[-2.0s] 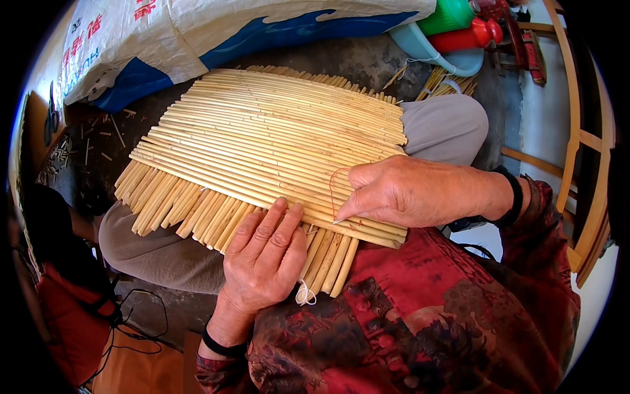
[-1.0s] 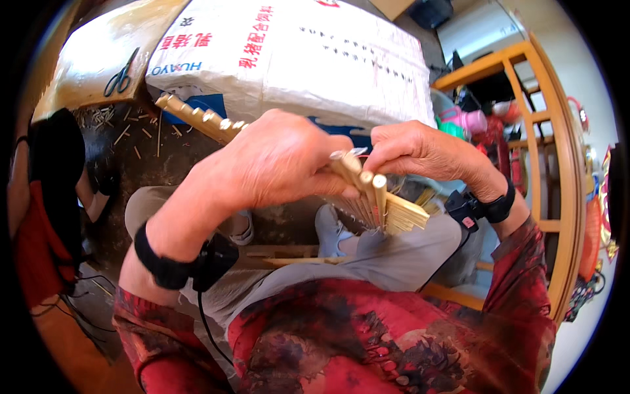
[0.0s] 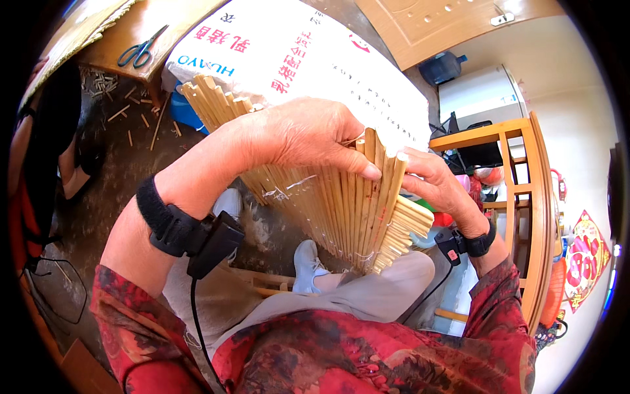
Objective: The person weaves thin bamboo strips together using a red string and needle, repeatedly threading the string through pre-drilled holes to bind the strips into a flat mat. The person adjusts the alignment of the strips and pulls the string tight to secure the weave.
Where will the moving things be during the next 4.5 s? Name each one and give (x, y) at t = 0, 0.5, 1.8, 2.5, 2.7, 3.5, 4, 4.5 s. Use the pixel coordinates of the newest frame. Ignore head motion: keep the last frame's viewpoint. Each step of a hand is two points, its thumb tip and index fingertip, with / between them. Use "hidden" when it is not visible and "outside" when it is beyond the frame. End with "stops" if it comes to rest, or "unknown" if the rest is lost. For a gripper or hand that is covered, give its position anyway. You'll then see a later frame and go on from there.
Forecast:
bamboo strip mat: (313, 192) (326, 164) (449, 262) (401, 232) (381, 244) (288, 239) (310, 248) (307, 241)
needle with red string: hidden hidden hidden hidden (443, 213) (443, 213) (365, 282) (354, 266)
left hand: (371, 180)/(340, 154) (375, 126)/(327, 116) (501, 177)/(474, 166) (453, 171)/(404, 144) (398, 199)/(374, 177) (268, 287)/(276, 281) (300, 298)/(309, 296) (305, 295)/(310, 294)
right hand: (394, 182)/(384, 172) (406, 196)/(403, 166) (519, 283)/(520, 252) (472, 252)/(472, 230) (434, 267)/(439, 248) (359, 321)/(349, 304) (369, 298)/(367, 289) (368, 300)/(353, 291)

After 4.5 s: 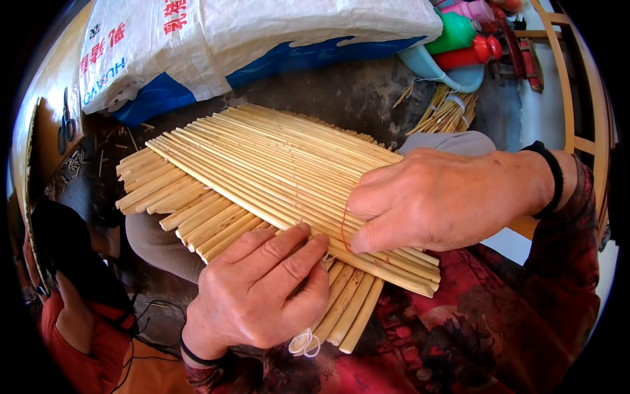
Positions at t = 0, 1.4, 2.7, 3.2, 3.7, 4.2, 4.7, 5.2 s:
bamboo strip mat: (285, 197) (271, 200) (268, 196) (186, 176) (291, 112) (291, 107) (295, 121) (308, 127)
left hand: (310, 269)/(311, 273) (306, 270)/(305, 269) (313, 279)/(309, 275) (315, 215)/(299, 206) (261, 48)/outside (263, 40)/outside (291, 67)/outside (301, 146)/(280, 90)
right hand: (397, 249)/(371, 244) (412, 231)/(392, 223) (395, 255)/(386, 242) (388, 175)/(374, 172) (395, 54)/(391, 49) (396, 40)/(399, 37) (390, 48)/(383, 43) (389, 112)/(368, 106)

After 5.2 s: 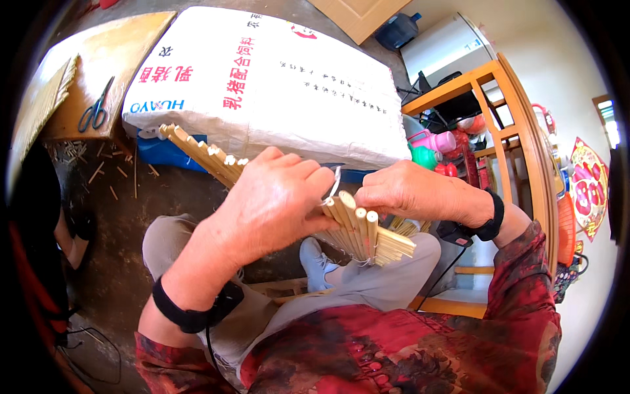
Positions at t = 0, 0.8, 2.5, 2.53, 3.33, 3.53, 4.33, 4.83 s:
bamboo strip mat: (330, 212) (295, 217) (351, 210) (351, 209) (359, 196) (361, 195) (366, 198) (397, 200)
needle with red string: hidden (336, 223) hidden hidden hidden (387, 203) (381, 226) (401, 223)
left hand: (319, 224)/(323, 186) (304, 240)/(313, 223) (368, 193)/(352, 176) (368, 193)/(352, 176) (365, 183)/(353, 170) (372, 186)/(362, 172) (374, 186)/(360, 168) (382, 196)/(399, 177)
right hand: (372, 212)/(361, 208) (362, 242)/(356, 235) (371, 202)/(365, 199) (371, 200)/(365, 198) (380, 244)/(379, 246) (396, 210)/(390, 212) (375, 251)/(375, 252) (406, 238)/(407, 238)

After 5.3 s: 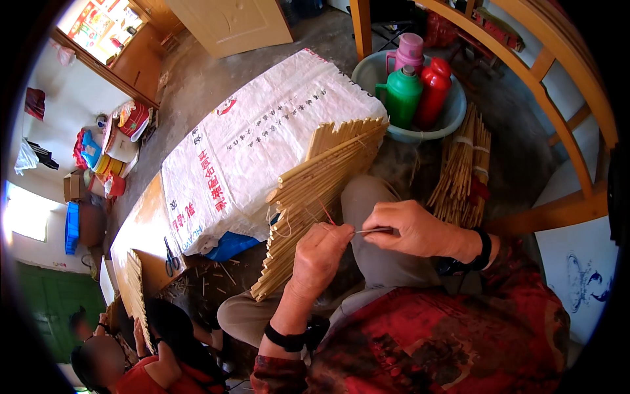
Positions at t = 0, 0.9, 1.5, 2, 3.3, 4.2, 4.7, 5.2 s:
bamboo strip mat: (313, 197) (313, 190) (326, 179) (333, 176) (315, 188) (309, 186) (309, 186) (343, 186)
needle with red string: (360, 231) (330, 192) (343, 228) (347, 227) (306, 171) (304, 170) (303, 169) (348, 197)
left hand: (346, 236)/(348, 227) (292, 193)/(264, 167) (311, 177)/(301, 175) (325, 167)/(316, 165) (287, 167)/(285, 166) (283, 166)/(283, 166) (283, 167)/(283, 168) (332, 206)/(325, 200)
right hand: (370, 240)/(367, 229) (336, 204)/(331, 206) (333, 265)/(326, 263) (337, 260)/(328, 258) (323, 181)/(311, 168) unknown

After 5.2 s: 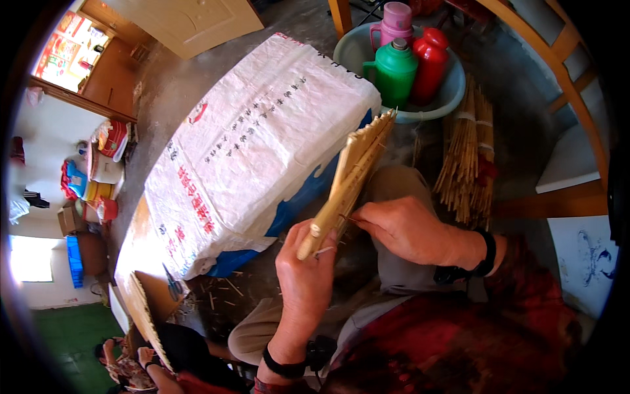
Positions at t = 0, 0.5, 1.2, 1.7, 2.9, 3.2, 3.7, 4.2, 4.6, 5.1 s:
bamboo strip mat: (340, 202) (378, 253) (387, 252) (386, 252) (385, 251) (385, 249) (384, 247) (392, 257) (379, 252) (378, 227)
left hand: (330, 232)/(320, 224) (387, 314)/(385, 270) (386, 313)/(390, 274) (388, 304)/(389, 272) (389, 300)/(386, 268) (388, 299)/(385, 268) (387, 297)/(384, 265) (401, 322)/(391, 277) (395, 292)/(387, 261) (381, 240)/(371, 238)
right hand: (361, 227)/(356, 218) (432, 278)/(424, 270) (444, 286)/(440, 280) (438, 287)/(427, 268) (438, 285)/(438, 282) (437, 284)/(436, 280) (432, 280)/(418, 269) (440, 287)/(427, 275) (422, 265)/(418, 251) (401, 230)/(396, 222)

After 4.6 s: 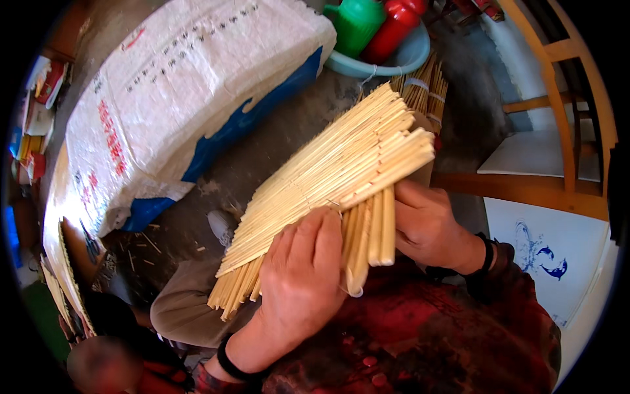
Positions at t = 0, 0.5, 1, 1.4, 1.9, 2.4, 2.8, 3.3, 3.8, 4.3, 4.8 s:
bamboo strip mat: (320, 197) (322, 163) (326, 146) (331, 145) (315, 149) (290, 154) (279, 148) (292, 147) (286, 148) (285, 137) (305, 123)
needle with red string: hidden hidden hidden hidden hidden (322, 159) (313, 163) (334, 159) (326, 155) (353, 150) (386, 142)
left hand: (338, 251)/(331, 209) (324, 180)/(312, 177) (320, 174)/(306, 177) (323, 174)/(308, 178) (308, 176)/(295, 174) (274, 158)/(260, 158) (260, 165)/(247, 167) (272, 161)/(258, 159) (271, 159)/(254, 161) (272, 150)/(257, 136) (270, 164)/(251, 114)
right hand: (372, 220)/(370, 201) (349, 173)/(344, 162) (343, 169)/(330, 157) (347, 171)/(343, 162) (346, 172)/(345, 162) (341, 179)/(347, 180) (325, 210)/(338, 196) (356, 223)/(373, 198) (352, 215)/(369, 194) (401, 198)/(413, 176) (411, 155)/(406, 158)

